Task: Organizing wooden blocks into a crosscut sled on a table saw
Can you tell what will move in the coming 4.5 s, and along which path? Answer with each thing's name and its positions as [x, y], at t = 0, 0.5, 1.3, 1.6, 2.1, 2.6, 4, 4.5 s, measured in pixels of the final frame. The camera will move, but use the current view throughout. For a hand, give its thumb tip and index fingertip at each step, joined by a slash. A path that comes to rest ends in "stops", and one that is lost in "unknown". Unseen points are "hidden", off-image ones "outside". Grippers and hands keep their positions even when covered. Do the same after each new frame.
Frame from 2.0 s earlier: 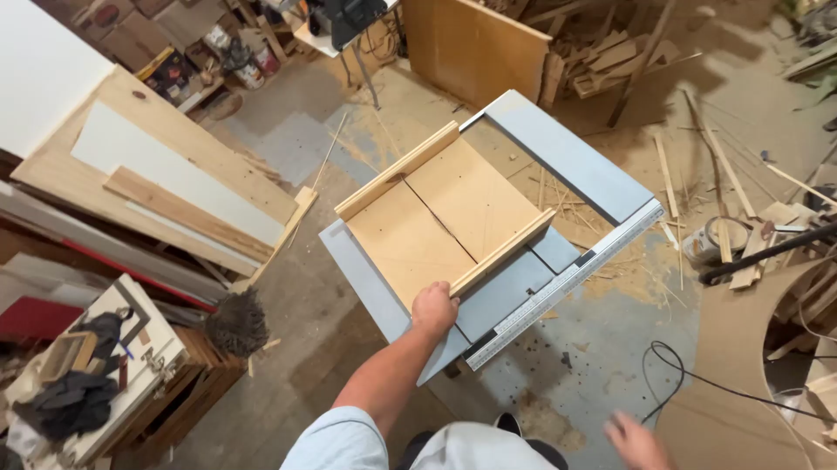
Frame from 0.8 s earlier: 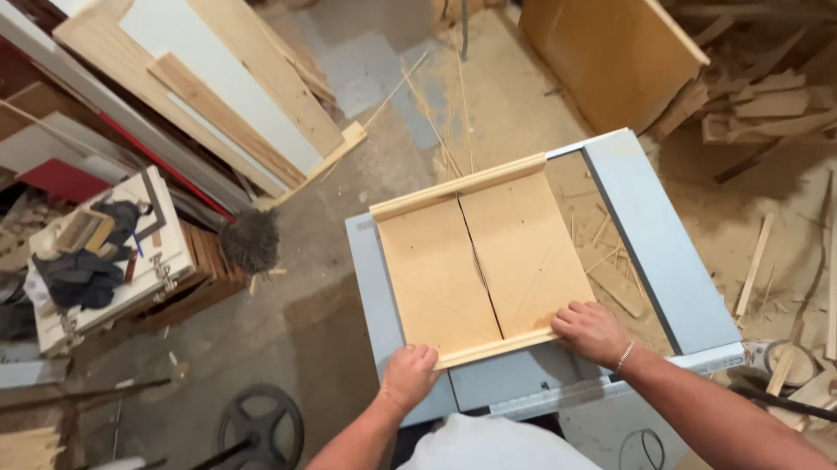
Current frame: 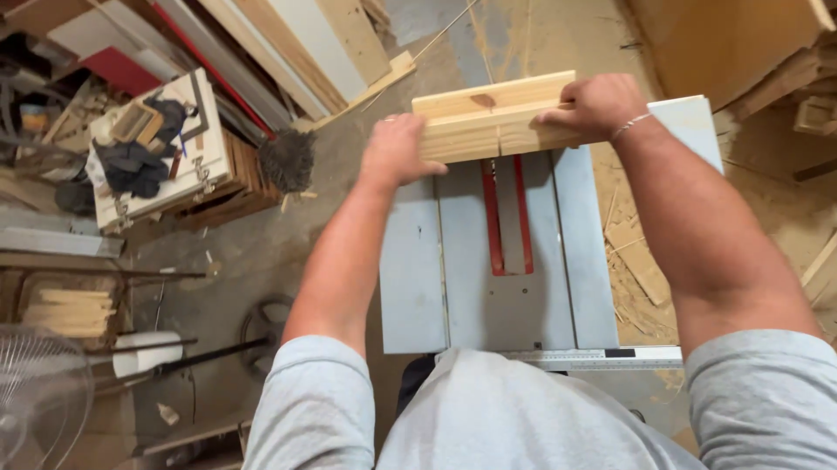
wooden crosscut sled: [497, 120] [505, 103] [466, 89] [449, 62] [405, 107] [395, 197] [365, 154] [344, 142]
left hand: [444, 172]/[420, 137] [440, 140]/[439, 89] [413, 123]/[401, 72] [388, 98]/[373, 42] [283, 151]/[276, 88] [295, 229]/[299, 169] [260, 170]/[260, 146] [265, 168]/[257, 154]
right hand: [532, 117]/[575, 121] [543, 206]/[555, 204] [402, 205]/[428, 198] [411, 183]/[426, 178] [502, 167]/[537, 150] [493, 197]/[503, 199] [341, 237]/[354, 243] [345, 227]/[356, 230]

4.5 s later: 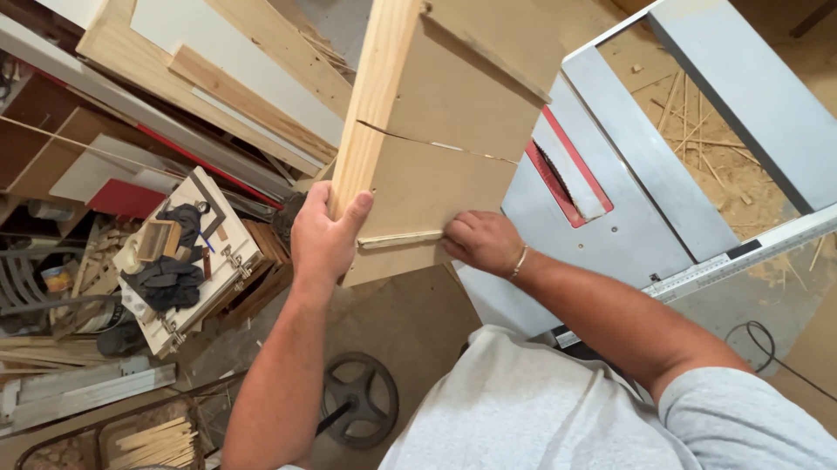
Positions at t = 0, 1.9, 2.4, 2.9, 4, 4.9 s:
wooden crosscut sled: [432, 141] hidden [396, 159] [572, 121] [523, 90] [562, 156]
right hand: [442, 237]/[454, 235] [501, 244]/[512, 229] [628, 308]/[632, 299] [661, 167]/[672, 95] [615, 121]/[621, 109] [671, 206]/[669, 193]

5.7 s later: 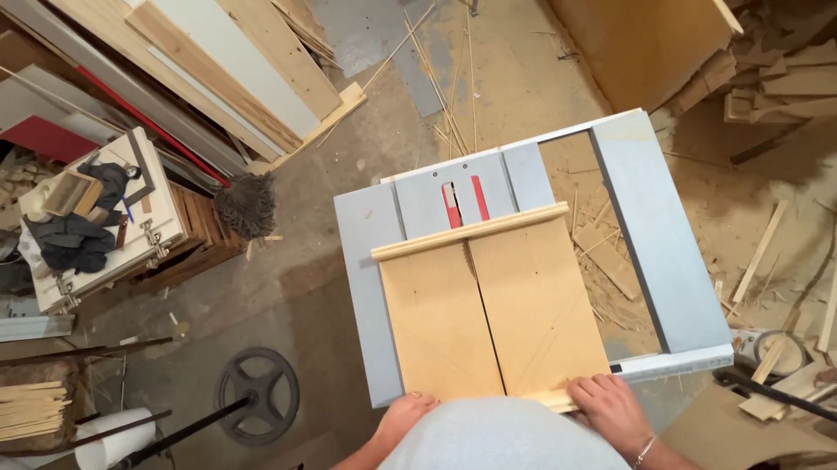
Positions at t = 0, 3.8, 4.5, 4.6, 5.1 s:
left hand: [437, 415]/[434, 407] outside outside outside outside
right hand: [570, 406]/[568, 389] outside outside outside outside

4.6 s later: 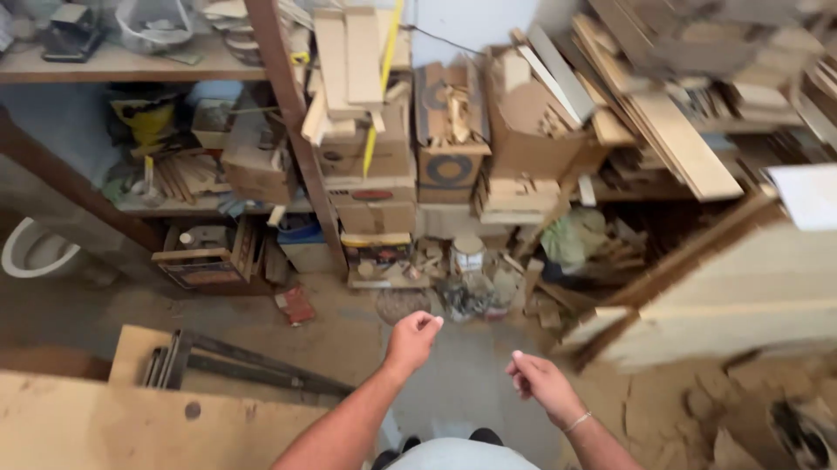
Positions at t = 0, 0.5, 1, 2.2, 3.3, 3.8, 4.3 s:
cardboard box of wood pieces: [451, 124] [451, 124] [453, 120] [455, 164] [450, 189] [490, 310] outside
left hand: [440, 320]/[435, 334] [441, 174]/[438, 184] [438, 169]/[436, 177] [462, 101]/[463, 97] [465, 111]/[459, 100] unknown
right hand: [517, 355]/[511, 376] [473, 162]/[463, 183] [467, 155]/[465, 169] [473, 186]/[475, 194] [479, 235]/[472, 243] [501, 384]/[487, 394] outside

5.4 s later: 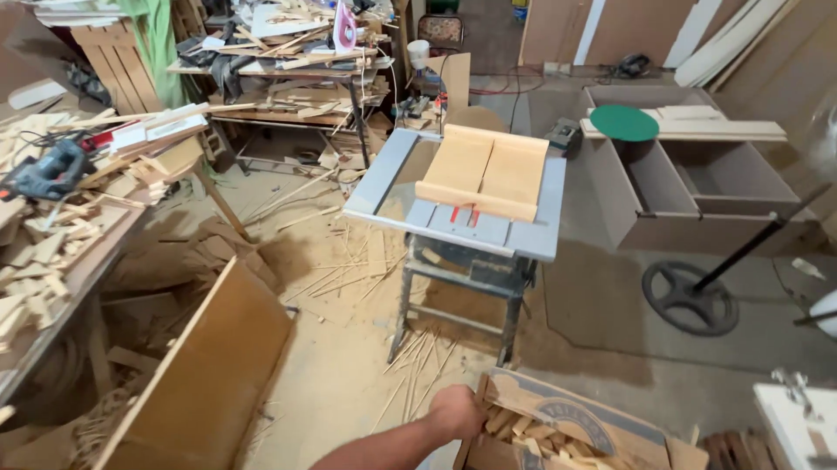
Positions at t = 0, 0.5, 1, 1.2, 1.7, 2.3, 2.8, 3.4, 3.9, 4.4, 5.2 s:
cardboard box of wood pieces: [575, 433] [637, 284] [684, 135] [635, 110] [561, 83] [544, 78] [567, 64] [544, 104] [554, 110] [560, 91] [563, 85]
left hand: [482, 416]/[469, 418] [604, 276]/[577, 277] [604, 106]/[588, 119] [573, 62]/[561, 74] [497, 38]/[496, 45] [606, 81]/[580, 60] [614, 63]/[604, 54] [591, 102]/[593, 120] [588, 119]/[593, 132] [594, 54]/[592, 54] [597, 32]/[591, 40]

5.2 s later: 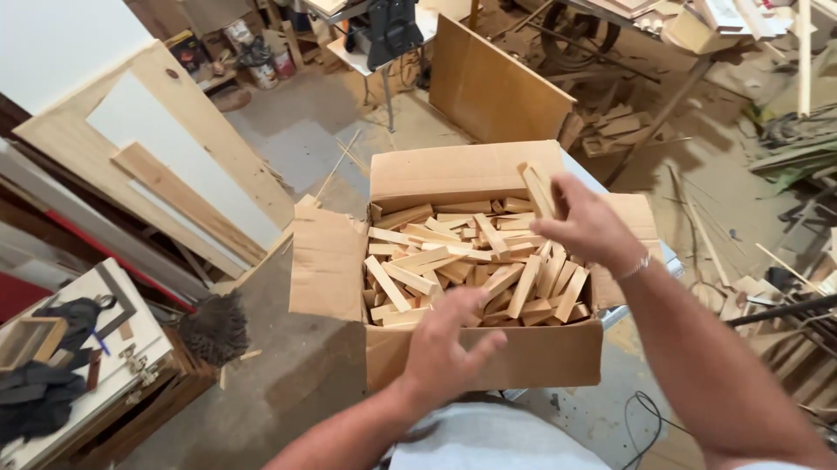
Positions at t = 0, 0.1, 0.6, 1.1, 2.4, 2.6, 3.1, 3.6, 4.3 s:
handful of small wooden blocks: [540, 192] [510, 215] [483, 220] [498, 217] [512, 224] [514, 223] [493, 221] [459, 229] [273, 329]
left hand: [508, 333]/[491, 292] [495, 285]/[479, 255] [488, 233]/[484, 231] [499, 219]/[495, 216] [479, 218]/[488, 212] [464, 221]/[479, 213] [485, 235]/[483, 230] [488, 239]/[469, 228] [290, 324]/[276, 296]
right hand: [528, 234]/[541, 188] [494, 250]/[516, 203] [480, 253]/[483, 217] [494, 241]/[497, 226] [503, 240]/[502, 217] [504, 238]/[505, 214] [489, 244]/[497, 227] [467, 288]/[477, 219] [632, 269]/[652, 244]

